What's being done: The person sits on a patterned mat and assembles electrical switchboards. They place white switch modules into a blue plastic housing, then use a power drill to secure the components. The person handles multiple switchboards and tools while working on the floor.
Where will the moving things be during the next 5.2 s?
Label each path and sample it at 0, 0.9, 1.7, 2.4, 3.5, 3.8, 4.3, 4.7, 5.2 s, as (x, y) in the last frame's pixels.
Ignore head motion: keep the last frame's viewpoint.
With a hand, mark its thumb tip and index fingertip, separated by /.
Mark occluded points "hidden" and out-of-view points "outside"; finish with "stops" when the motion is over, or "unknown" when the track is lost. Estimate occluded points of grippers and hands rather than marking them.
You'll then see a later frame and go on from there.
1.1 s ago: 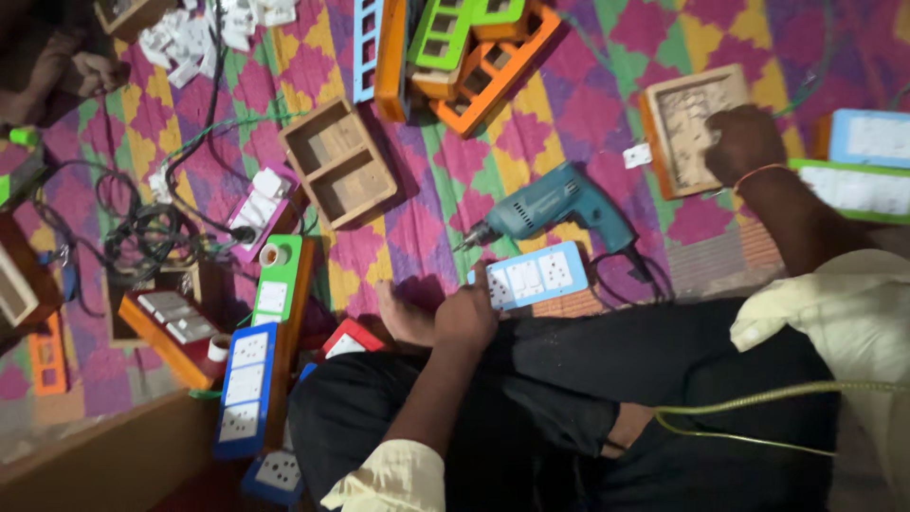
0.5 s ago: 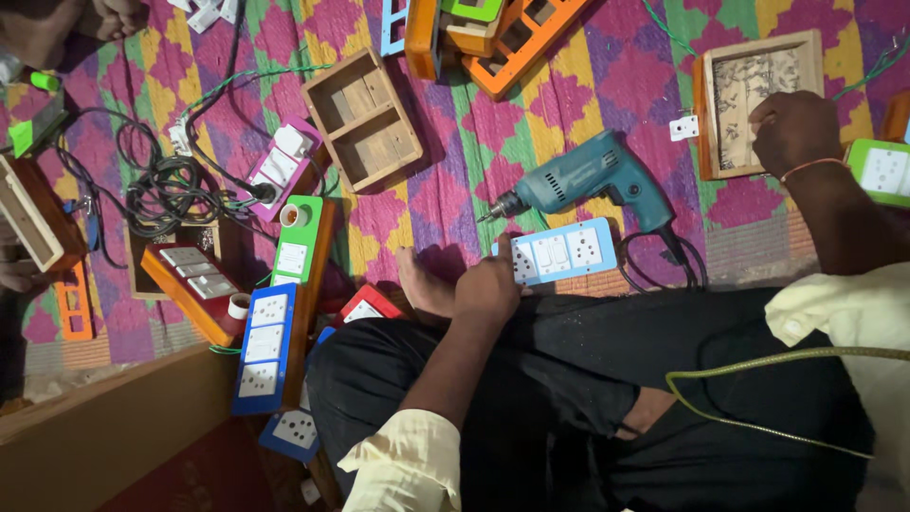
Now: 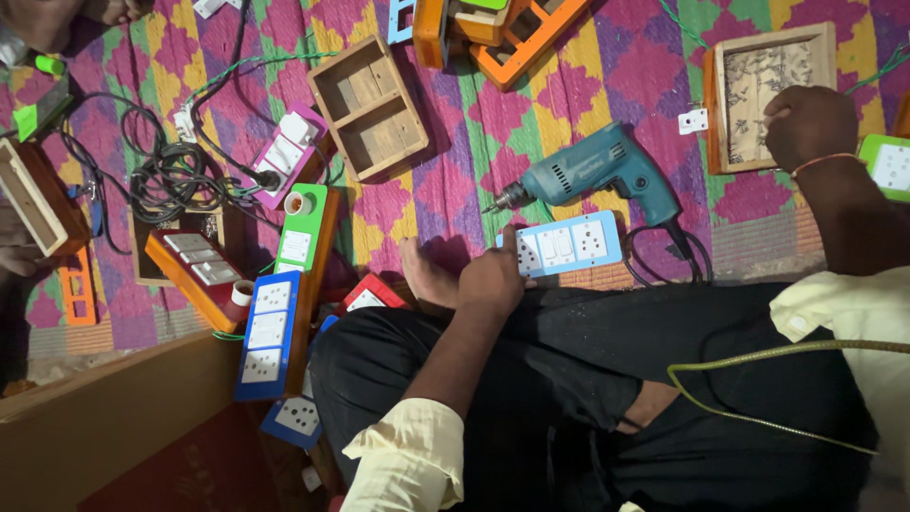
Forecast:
small metal screws: hidden hidden (878, 94) (621, 202) (642, 172) (630, 185) (607, 200) hidden hidden
right hand: (768, 108)/(764, 112) (748, 128)/(744, 127) outside (615, 195)/(608, 195) (648, 157)/(637, 148) (631, 170)/(629, 166) (600, 209)/(607, 203) (594, 211)/(601, 200) (598, 194)/(594, 196)

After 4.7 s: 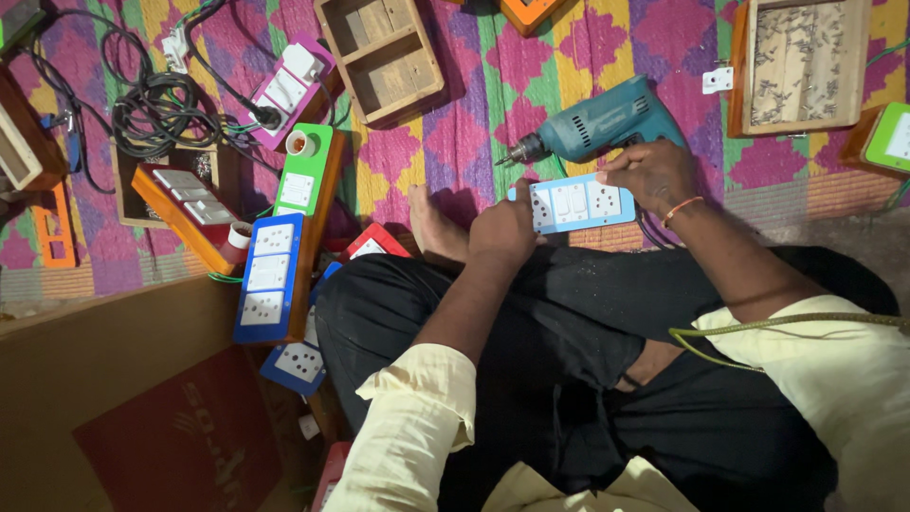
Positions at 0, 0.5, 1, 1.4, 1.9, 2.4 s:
small metal screws: hidden hidden hidden hidden (689, 157) (668, 192)
right hand: (599, 181)/(606, 170) (604, 163)/(600, 166) (600, 172)/(602, 168) (631, 144)/(627, 144) (703, 136)/(678, 132) (652, 164)/(646, 167)

